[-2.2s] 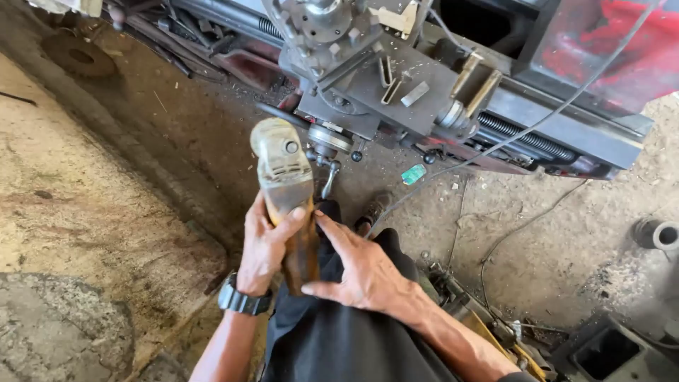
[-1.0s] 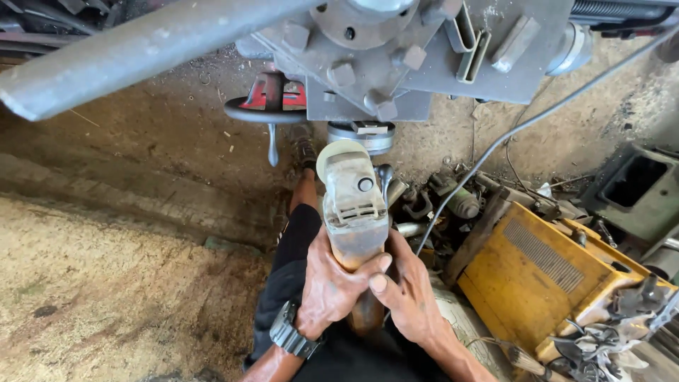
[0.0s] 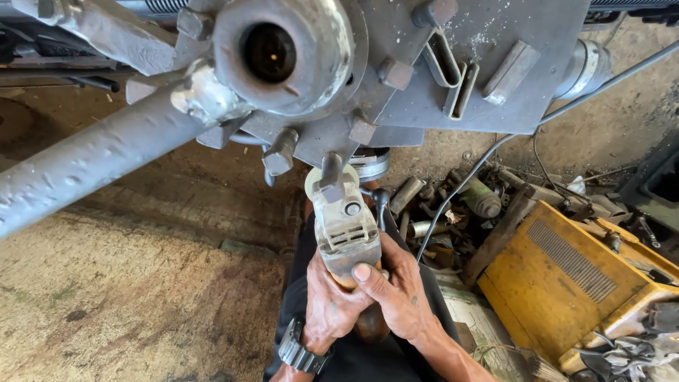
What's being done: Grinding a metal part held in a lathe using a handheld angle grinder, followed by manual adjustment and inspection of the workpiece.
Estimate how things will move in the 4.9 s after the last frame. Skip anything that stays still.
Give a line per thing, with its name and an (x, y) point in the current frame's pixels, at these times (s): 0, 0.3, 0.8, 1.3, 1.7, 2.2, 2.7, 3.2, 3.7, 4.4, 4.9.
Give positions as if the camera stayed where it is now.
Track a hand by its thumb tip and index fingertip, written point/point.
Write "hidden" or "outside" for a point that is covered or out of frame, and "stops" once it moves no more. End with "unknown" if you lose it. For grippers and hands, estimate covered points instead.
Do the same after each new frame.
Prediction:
yellow and grey angle grinder: (349, 244) (349, 246) (351, 248) (354, 250) (353, 251) (353, 250) (353, 251) (356, 252) stops
left hand: (377, 272)/(356, 247) (379, 271)/(358, 249) (380, 276)/(358, 254) (387, 278)/(365, 258) (387, 279)/(368, 258) (387, 278)/(370, 261) (387, 279)/(370, 262) (389, 279)/(372, 262) (390, 280)/(376, 268) (394, 279)/(380, 275) (391, 278)/(378, 265)
right hand: (358, 268)/(340, 235) (358, 268)/(342, 234) (359, 270)/(344, 238) (359, 273)/(344, 240) (357, 272)/(342, 243) (357, 274)/(342, 243) (357, 274)/(343, 247) (361, 276)/(348, 250) (363, 276)/(349, 244) stops

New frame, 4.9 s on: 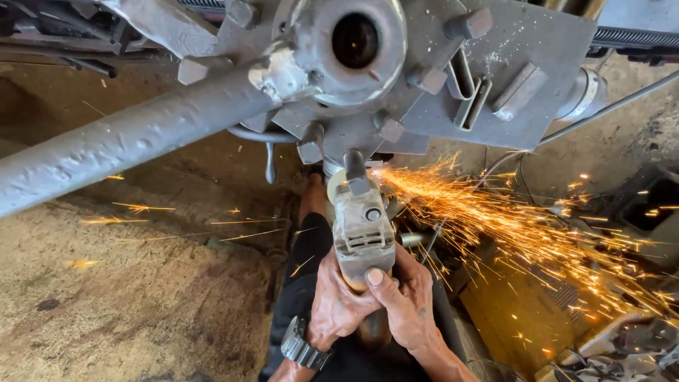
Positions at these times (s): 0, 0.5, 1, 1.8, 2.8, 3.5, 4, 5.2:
yellow and grey angle grinder: (364, 250) (364, 249) (365, 249) (383, 256) (395, 264) outside outside outside
left hand: (391, 278)/(379, 265) (394, 280)/(378, 267) (394, 279)/(385, 271) (407, 281)/(388, 267) (426, 301)/(406, 263) outside outside (240, 352)/(230, 315)
right hand: (370, 272)/(356, 244) (372, 272)/(354, 245) (372, 272)/(357, 244) (391, 278)/(376, 256) (404, 355)/(402, 261) outside outside outside

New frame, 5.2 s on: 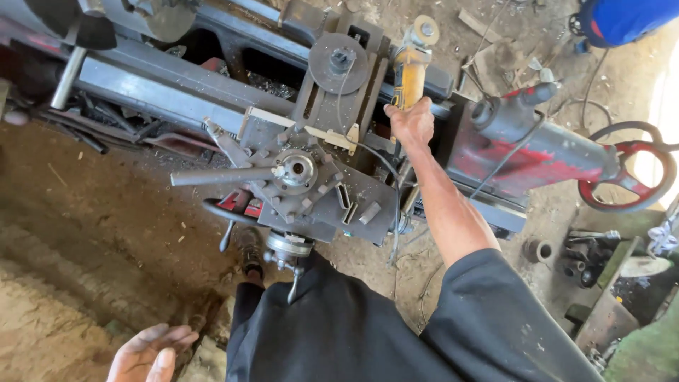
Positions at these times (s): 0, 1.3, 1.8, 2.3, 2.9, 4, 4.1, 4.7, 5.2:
yellow and grey angle grinder: (412, 74) (385, 121) stops
left hand: (167, 356)/(164, 331) (251, 291)/(244, 282) (225, 328)/(222, 322) (306, 277)/(262, 259) (308, 275)/(261, 257) (299, 283)/(264, 254) (292, 293)/(276, 265) (276, 251)/(275, 231) (290, 246)/(289, 236)
right hand: (387, 105)/(414, 109) (346, 92)/(344, 81) unknown

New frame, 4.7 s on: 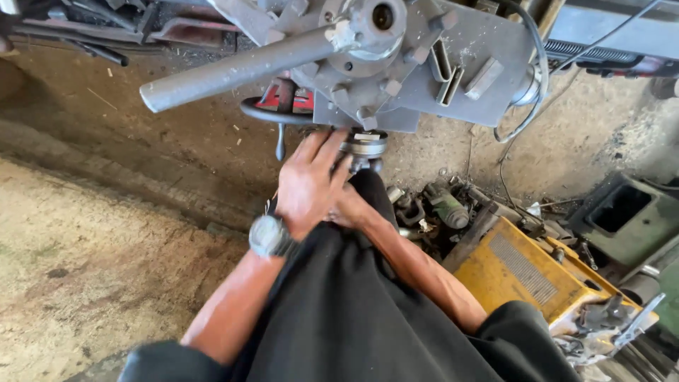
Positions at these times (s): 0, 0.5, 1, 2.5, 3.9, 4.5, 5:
square steel plate: (366, 137) (369, 140) (370, 164) (300, 211) (420, 199) (400, 206) (381, 190)
small narrow steel piece: hidden (402, 170) (445, 173) hidden hidden hidden hidden
left hand: (352, 154)/(346, 128) (371, 146)/(367, 131) (356, 180)/(336, 134) (294, 225)/(273, 203) (408, 220)/(414, 202) (388, 225)/(402, 185) (371, 206)/(380, 194)
right hand: (335, 199)/(339, 206) (392, 176)/(397, 163) (445, 192)/(446, 180) outside (418, 216)/(425, 189) (392, 222)/(403, 197) (375, 198)/(386, 180)

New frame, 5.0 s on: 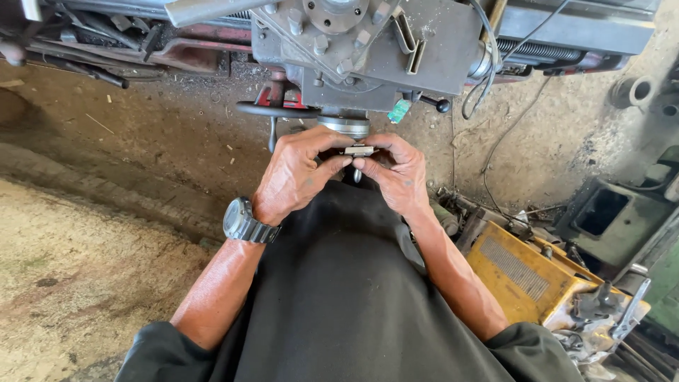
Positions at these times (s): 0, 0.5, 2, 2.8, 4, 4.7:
chrome ball crank handle: (356, 173) (356, 173) (356, 173) (356, 173) (356, 173) (346, 149)
square steel plate: (359, 151) (360, 127) (349, 113) stops
left hand: (348, 155)/(356, 143) (347, 128)/(356, 120) (339, 115)/(343, 107) stops
right hand: (355, 162)/(364, 145) (354, 129)/(358, 120) (356, 113)/(353, 104) (356, 115)/(357, 105) (365, 150)/(376, 147) (352, 158)/(350, 172)

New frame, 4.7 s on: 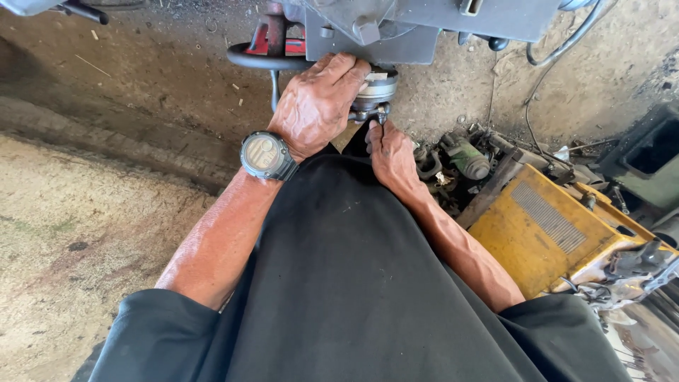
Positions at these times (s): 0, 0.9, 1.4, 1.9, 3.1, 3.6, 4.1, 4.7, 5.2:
chrome ball crank handle: (366, 114) (361, 123) (362, 118) (373, 114) (362, 126) (371, 123) (385, 164) (452, 179) (452, 179)
square steel plate: (375, 76) (378, 76) (380, 75) (374, 75) (371, 79) (376, 80) (440, 100) (587, 19) (599, 9)
small narrow steel piece: hidden hidden hidden hidden hidden hidden hidden (613, 56) (635, 43)
left hand: (357, 79)/(366, 70) (351, 81)/(369, 66) (356, 76)/(368, 65) (358, 83)/(361, 60) (350, 81)/(358, 69) (366, 85)/(363, 83) (425, 112)/(431, 99) (566, 19)/(557, 34) (583, 17)/outside
right hand: (374, 122)/(371, 139) (348, 136)/(355, 167) (360, 121)/(360, 130) (367, 122)/(369, 148) (389, 109)/(402, 100) (380, 135)/(389, 111) (370, 165)/(369, 168) (584, 30)/outside (591, 18)/outside

